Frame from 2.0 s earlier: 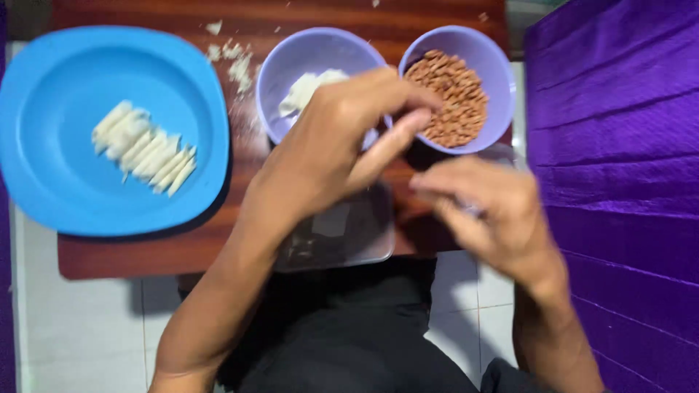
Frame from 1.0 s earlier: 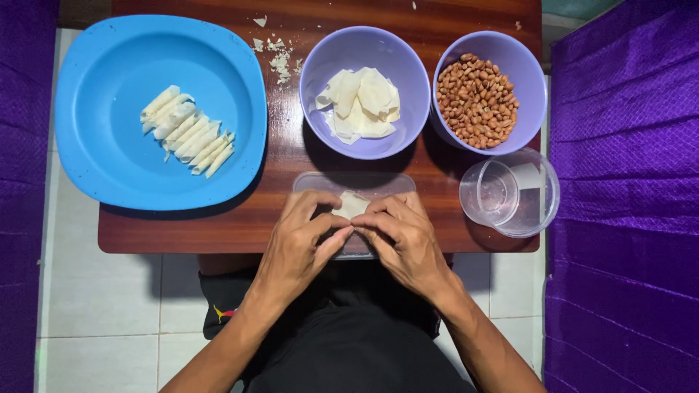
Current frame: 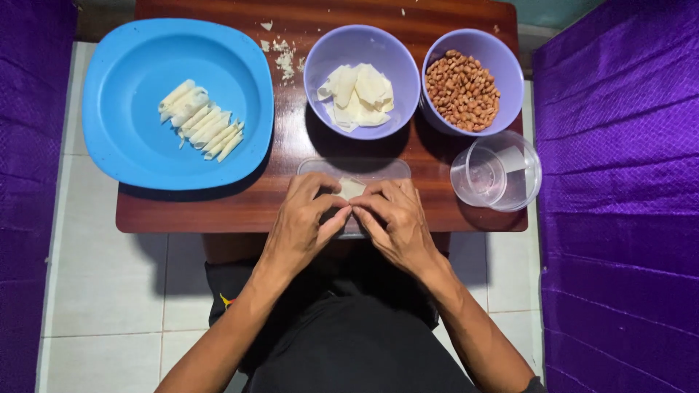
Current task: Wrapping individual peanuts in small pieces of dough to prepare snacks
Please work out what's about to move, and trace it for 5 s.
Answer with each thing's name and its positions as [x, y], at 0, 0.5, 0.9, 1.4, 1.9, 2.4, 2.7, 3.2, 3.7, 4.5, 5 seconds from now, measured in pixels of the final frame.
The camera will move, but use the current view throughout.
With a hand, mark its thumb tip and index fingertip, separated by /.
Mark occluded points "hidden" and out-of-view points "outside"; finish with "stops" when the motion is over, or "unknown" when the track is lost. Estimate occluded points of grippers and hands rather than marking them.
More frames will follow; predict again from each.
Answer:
small white dough wrapper for a peanut roll: [351, 191] [349, 190] [351, 189] [348, 185] [349, 184] [348, 181] [350, 181] [351, 180] [349, 179] [344, 177] [342, 175]
left hand: [349, 210]/[344, 206] [349, 209]/[341, 207] [350, 207]/[342, 206] [346, 207]/[344, 201] [348, 204]/[343, 200] [349, 201]/[344, 198] [348, 201]/[343, 194] [348, 197]/[344, 191] [347, 196]/[343, 193] [346, 191]/[342, 189] [341, 187]/[337, 175]
right hand: [356, 209]/[351, 205] [354, 208]/[352, 206] [359, 213]/[353, 205] [353, 204]/[349, 198] [353, 203]/[352, 197] [354, 199]/[352, 193] [355, 198]/[353, 194] [355, 200]/[352, 194] [354, 197]/[352, 192] [353, 188]/[351, 183] [349, 186]/[348, 180]

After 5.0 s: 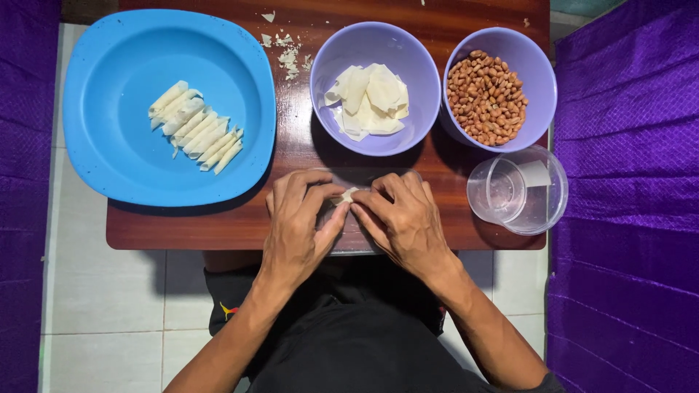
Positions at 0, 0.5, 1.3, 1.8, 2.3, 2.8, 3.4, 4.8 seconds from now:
small white dough wrapper for a peanut roll: [348, 195] [345, 194] [413, 201] [456, 204] [452, 203] [446, 210] [403, 202] [132, 92]
left hand: [348, 207]/[343, 195] [349, 229]/[355, 219] [410, 204]/[417, 205] [458, 203]/[461, 208] [449, 213]/[457, 223] [443, 210]/[445, 213] [411, 208]/[408, 207] [127, 101]/[126, 86]
right hand: [356, 206]/[355, 199] [355, 199]/[353, 192] [437, 222]/[437, 200] [507, 202]/[499, 210] [504, 277]/[458, 206] [498, 219]/[484, 195] [426, 216]/[411, 202] [158, 88]/[165, 83]

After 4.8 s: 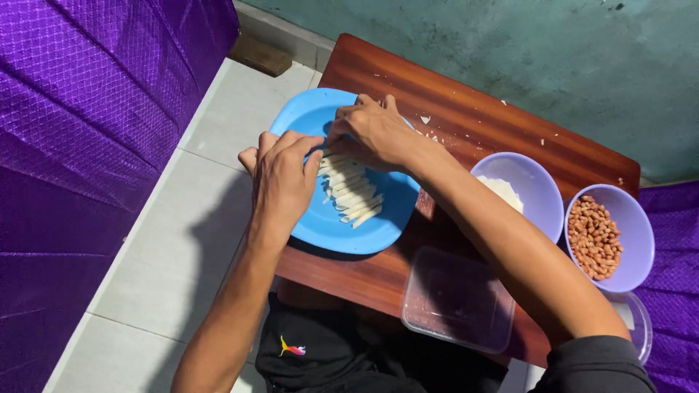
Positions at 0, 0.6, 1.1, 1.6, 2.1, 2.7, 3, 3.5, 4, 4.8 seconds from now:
thin white dough sheet: hidden hidden hidden [501, 188] [534, 196] [549, 178] [552, 177] [566, 181] [562, 180] [557, 184]
left hand: [320, 154]/[322, 143] [320, 152]/[322, 136] [398, 174]/[403, 153] [544, 145]/[555, 138] [556, 160]/[560, 165] [544, 170]/[545, 168] [546, 164]/[546, 167] [549, 154]/[555, 154] [552, 172]/[553, 168] [560, 174]/[561, 160]
right hand: [337, 149]/[342, 146] [341, 144]/[341, 148] [498, 157]/[536, 171] [501, 196]/[503, 186] [538, 193]/[540, 178] [566, 183]/[578, 170] [567, 182]/[582, 156] [614, 183]/[613, 146] [576, 180]/[629, 141] [555, 183]/[593, 137]

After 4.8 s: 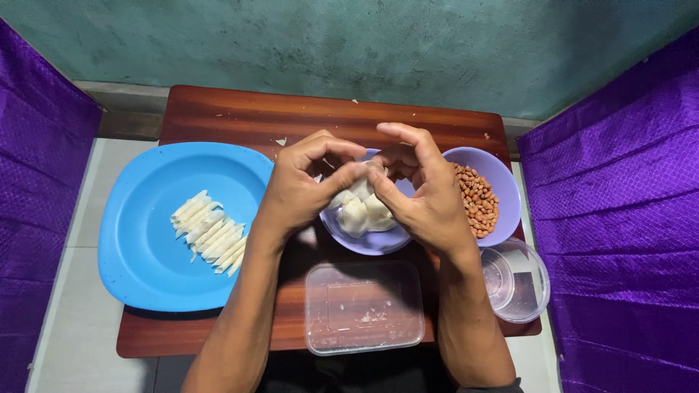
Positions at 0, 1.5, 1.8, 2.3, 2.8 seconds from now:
thin white dough sheet: [370, 175] [368, 178] [367, 177] [377, 189] [372, 187]
left hand: [366, 166]/[364, 151] [366, 170]/[373, 163] [369, 156]/[371, 159] [379, 166]/[379, 170] [374, 165]/[370, 175]
right hand: [371, 173]/[381, 121] [385, 166]/[381, 145] [378, 177]/[379, 147] [396, 157]/[408, 179] [404, 180]/[400, 163]

